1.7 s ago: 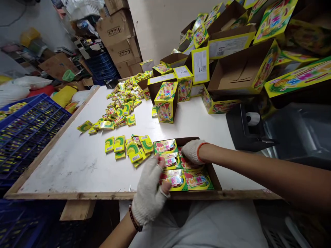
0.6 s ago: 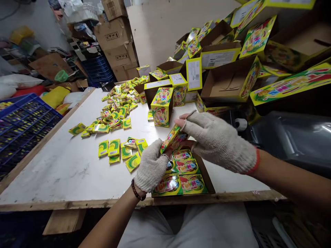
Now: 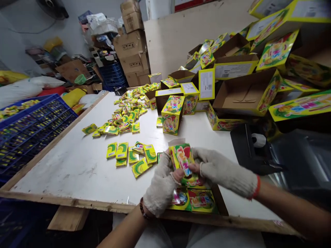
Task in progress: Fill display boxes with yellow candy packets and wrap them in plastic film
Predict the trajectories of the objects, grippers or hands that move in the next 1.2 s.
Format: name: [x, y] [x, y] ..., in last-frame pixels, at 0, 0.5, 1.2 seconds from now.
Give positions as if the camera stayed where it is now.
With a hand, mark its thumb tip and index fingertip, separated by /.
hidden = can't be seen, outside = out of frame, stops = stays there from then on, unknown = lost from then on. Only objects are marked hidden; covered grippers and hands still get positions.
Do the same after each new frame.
yellow candy packet: [183, 162] [184, 187] [189, 197]
left hand: [183, 166]/[176, 146] [175, 163]/[192, 163] [179, 166]/[196, 171]
right hand: [187, 165]/[187, 166] [187, 166]/[182, 165] [197, 184]/[184, 169]

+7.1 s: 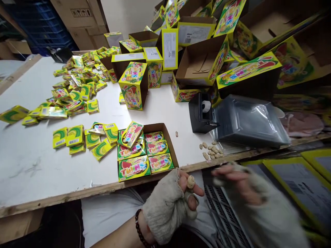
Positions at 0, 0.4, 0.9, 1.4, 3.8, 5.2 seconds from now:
peanut in shell: [190, 182] [186, 182] [186, 177] [179, 174] hidden hidden
left hand: [189, 178]/[188, 183] [185, 176]/[179, 176] [191, 170]/[186, 174] [195, 180]/[181, 174] unknown

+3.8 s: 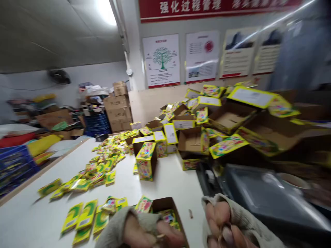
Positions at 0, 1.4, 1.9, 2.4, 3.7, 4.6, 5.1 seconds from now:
yellow candy packet: [144, 205] [144, 205] [144, 205] [162, 213] outside outside outside

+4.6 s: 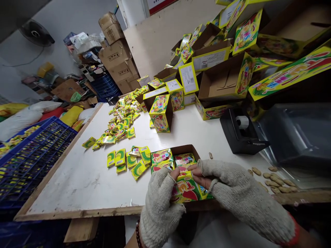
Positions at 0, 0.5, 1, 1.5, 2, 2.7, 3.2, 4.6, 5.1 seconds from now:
yellow candy packet: [185, 185] [185, 184] [186, 162] [168, 134] [183, 154] [180, 154] [178, 158] hidden hidden
yellow candy packet: [145, 155] [145, 155] [145, 155] [145, 155] [145, 155] [145, 155] [145, 155] [142, 151] [167, 155]
left hand: [169, 201]/[178, 171] [168, 194]/[175, 167] [173, 170]/[181, 149] [173, 146]/[173, 139] [174, 165]/[168, 153] [202, 184]/[191, 175] [204, 186]/[196, 179] [139, 152]/[134, 145] [161, 156]/[157, 148]
right hand: [196, 174]/[189, 181] [194, 171]/[186, 170] [189, 159]/[180, 153] [181, 139]/[179, 131] [190, 145]/[188, 148] [186, 150]/[183, 148] [184, 157]/[184, 157] [186, 164]/[181, 159] [183, 160]/[180, 155]

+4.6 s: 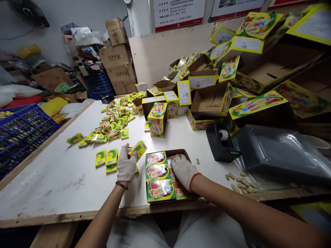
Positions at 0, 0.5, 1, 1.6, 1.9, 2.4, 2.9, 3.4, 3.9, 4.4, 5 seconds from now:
yellow candy packet: [138, 150] [163, 155] [163, 155] [160, 151] [181, 159] [175, 156] [190, 182] [185, 188] stops
yellow candy packet: [129, 171] [129, 171] [129, 171] [129, 171] [129, 171] [129, 171] [131, 167] [127, 168] [155, 158] [178, 161] [179, 172]
yellow candy packet: [133, 150] [133, 150] [133, 150] [133, 150] [133, 150] [133, 150] [133, 150] [133, 150] [133, 150] [133, 150] [132, 143]
left hand: [136, 150]/[130, 143] [158, 155]/[154, 148] [159, 155]/[153, 149] [156, 151]/[153, 147] [175, 155]/[170, 146] [173, 154]/[168, 147] [132, 168]/[129, 162] [131, 171]/[127, 166] [147, 153]/[156, 156] [148, 151]/[150, 146] [135, 145]/[135, 143]

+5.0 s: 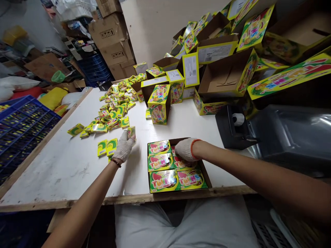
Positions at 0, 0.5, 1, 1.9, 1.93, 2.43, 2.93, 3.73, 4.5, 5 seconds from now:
yellow candy packet: [131, 133] [162, 141] [196, 151] [186, 145] [186, 146] [175, 148] stops
yellow candy packet: [123, 151] [123, 151] [123, 151] [123, 151] [123, 151] [123, 151] [123, 147] [182, 160] [185, 179] [190, 182]
yellow candy packet: [112, 146] [112, 146] [112, 146] [112, 146] [112, 146] [112, 146] [112, 146] [112, 146] [151, 143] [185, 157]
left hand: [135, 136]/[135, 133] [163, 139]/[162, 139] unknown
right hand: [189, 160]/[183, 159] [178, 148]/[172, 145] [180, 140]/[170, 131] [187, 140]/[181, 141] [187, 141]/[181, 141] [180, 145]/[179, 145] [183, 149]/[177, 152] [185, 156]/[176, 155] [183, 168]/[179, 163] [183, 147]/[185, 151]

